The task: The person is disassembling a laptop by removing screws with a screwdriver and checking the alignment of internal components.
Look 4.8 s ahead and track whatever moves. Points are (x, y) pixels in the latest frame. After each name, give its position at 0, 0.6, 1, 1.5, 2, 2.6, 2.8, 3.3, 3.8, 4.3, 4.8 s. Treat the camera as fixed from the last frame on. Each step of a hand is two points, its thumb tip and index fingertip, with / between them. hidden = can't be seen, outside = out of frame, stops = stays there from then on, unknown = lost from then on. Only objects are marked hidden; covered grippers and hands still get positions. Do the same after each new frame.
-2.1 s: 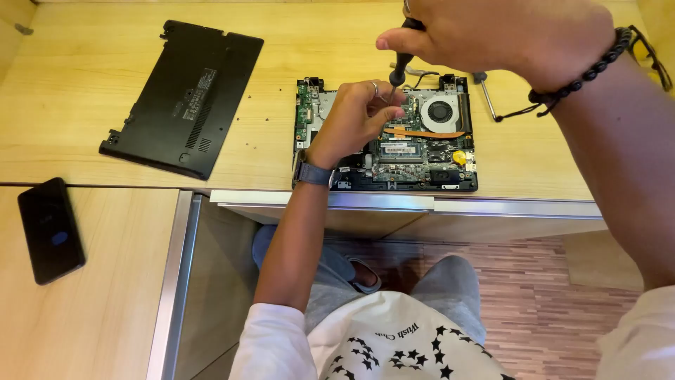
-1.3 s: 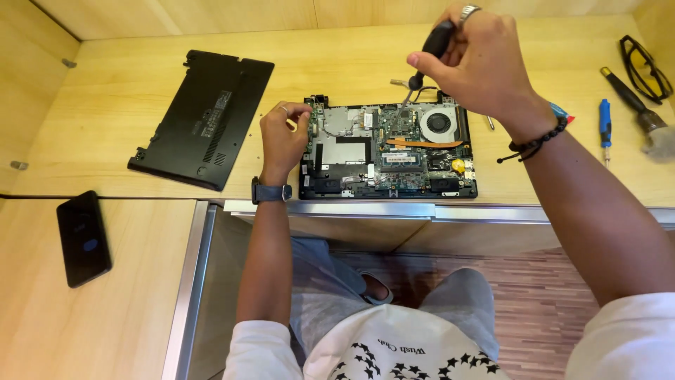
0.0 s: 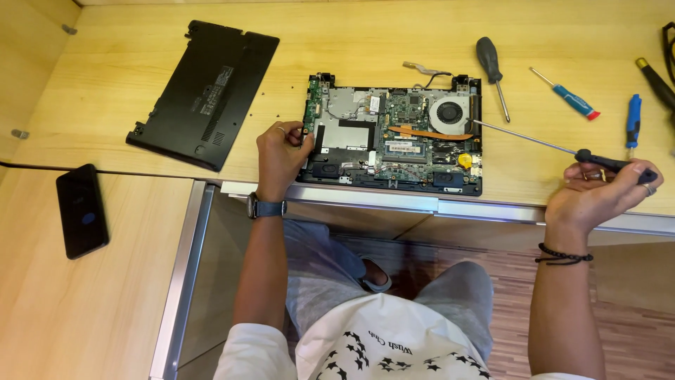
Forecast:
long black-handled screwdriver: (582, 155) (577, 158) (579, 158) (581, 160) (581, 179) (551, 222) (548, 227) (540, 242) (539, 249) (550, 255) (558, 262)
left hand: (308, 135)/(304, 127) (250, 103)/(246, 86) (242, 125)/(256, 117) (281, 101)/(288, 94) (410, 181)/(410, 182) (406, 210)/(409, 208) (402, 209)/(406, 208) (397, 213)/(402, 209) (388, 210)/(393, 208) (389, 214)/(389, 210) (391, 218)/(390, 212)
right hand: (636, 166)/(628, 171) (635, 168)/(625, 172) (640, 168)/(627, 171) (637, 171)/(627, 174) (635, 183)/(615, 184) (622, 231)/(617, 216) (618, 239)/(616, 224) (612, 263)/(620, 243) (611, 274)/(618, 258) (633, 285)/(638, 260) (613, 240)/(616, 290)

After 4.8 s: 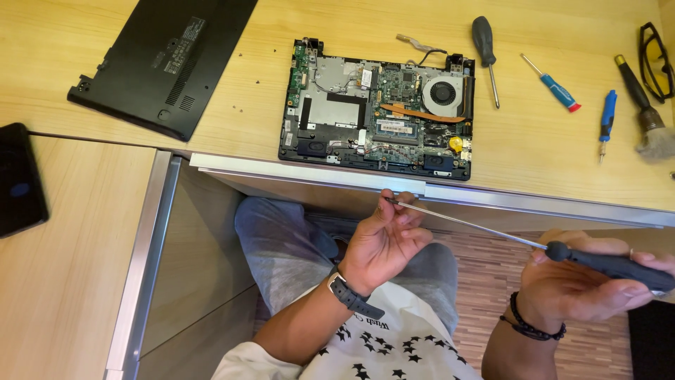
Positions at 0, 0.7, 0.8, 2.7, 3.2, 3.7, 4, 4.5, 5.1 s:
long black-handled screwdriver: (556, 251) (492, 288) (479, 286) outside outside outside outside outside outside
tiny dark screw: (390, 199) (384, 172) (380, 168) (396, 18) (400, 20) (433, 56) (427, 75) (423, 75) (419, 77)
left hand: (385, 201)/(384, 195) (377, 173)/(384, 168) (371, 167)/(379, 164) (393, 31)/(396, 28) (401, 25)/(402, 23) (434, 56)/(437, 56) (428, 77)/(430, 74) (418, 74)/(424, 77) (419, 75)/(424, 76)
right hand: (605, 230)/(624, 282) (553, 347)/(520, 301) (526, 338)/(516, 302) outside unknown

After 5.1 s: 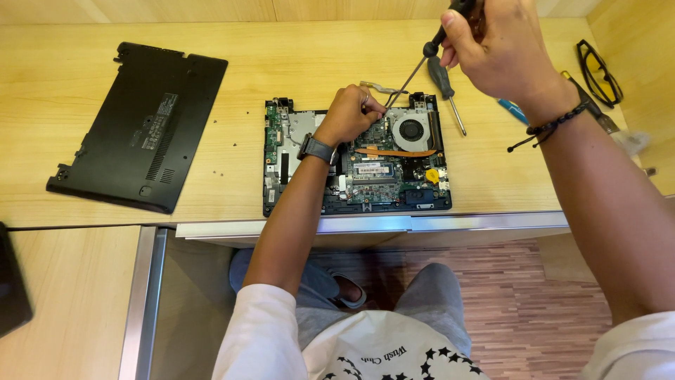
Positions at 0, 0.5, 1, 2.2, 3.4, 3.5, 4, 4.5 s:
long black-handled screwdriver: (430, 50) (486, 105) (477, 100) (480, 107) (486, 105) (486, 105) (480, 105) (477, 101)
right hand: (446, 14)/(453, 43) (534, 97)/(543, 90) (523, 88)/(531, 85) (522, 92)/(517, 101) (539, 90)/(536, 95) (540, 90)/(538, 94) (531, 90)/(531, 95) (527, 84)/(530, 87)

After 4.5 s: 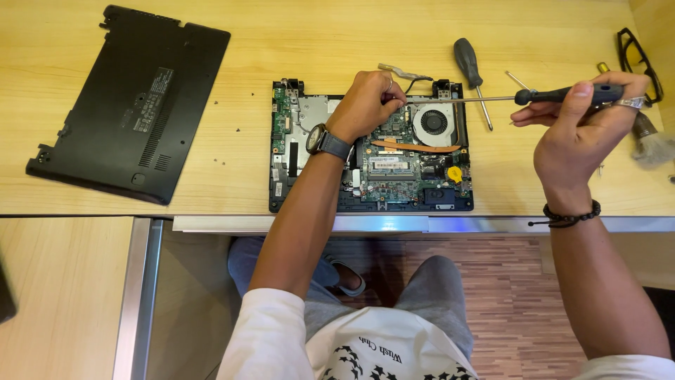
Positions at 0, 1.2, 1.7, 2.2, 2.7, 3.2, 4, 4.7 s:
long black-handled screwdriver: (522, 97) (521, 77) (524, 82) (551, 82) (545, 76) (511, 57) (510, 59) (507, 61)
right hand: (587, 82)/(589, 85) (583, 48)/(575, 62) (586, 60)/(576, 73) (632, 60)/(615, 68) (627, 49)/(614, 60) (560, 18)/(533, 64) (562, 19)/(532, 41) (558, 18)/(542, 44)

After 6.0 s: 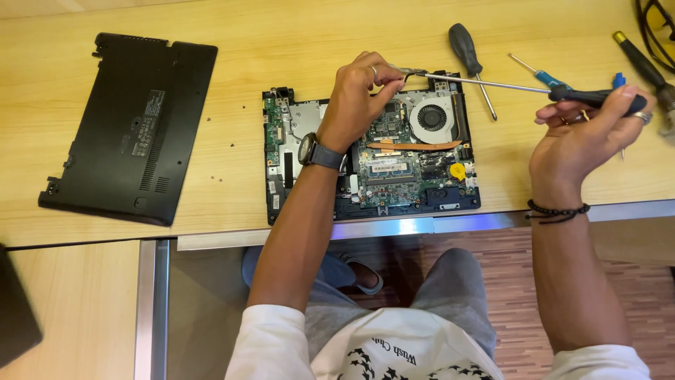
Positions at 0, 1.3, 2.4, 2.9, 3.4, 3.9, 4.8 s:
long black-handled screwdriver: (557, 93) (524, 60) (520, 43) (509, 46) (484, 36) (479, 36) hidden
tiny dark screw: (406, 76) (402, 95) (401, 93) (402, 95) (405, 99) stops
left hand: (403, 82)/(404, 81) (401, 100)/(403, 100) (393, 94)/(395, 100) (402, 96)/(402, 100) stops
right hand: (629, 90)/(613, 95) (602, 25)/(610, 12) outside/(553, 54) outside/(548, 20) outside/(505, 56) outside/(499, 60) unknown

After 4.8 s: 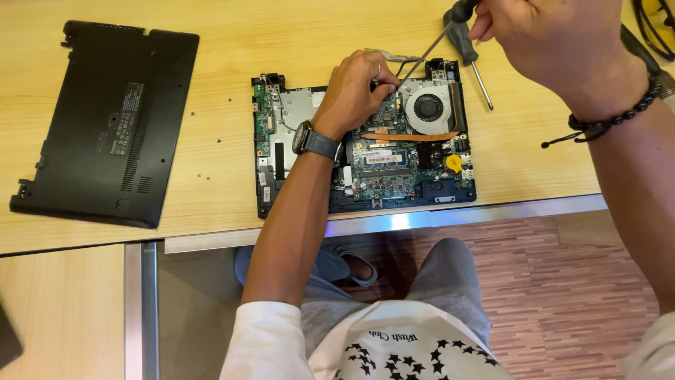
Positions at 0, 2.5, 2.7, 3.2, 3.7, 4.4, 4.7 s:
long black-handled screwdriver: hidden outside outside outside (606, 107) (420, 71) (430, 77)
left hand: (395, 85)/(397, 88) (389, 87)/(396, 89) (390, 87)/(393, 91) (404, 84)/(404, 71) (401, 63)/(386, 53) (375, 62)/(356, 43) (390, 65)/(372, 54)

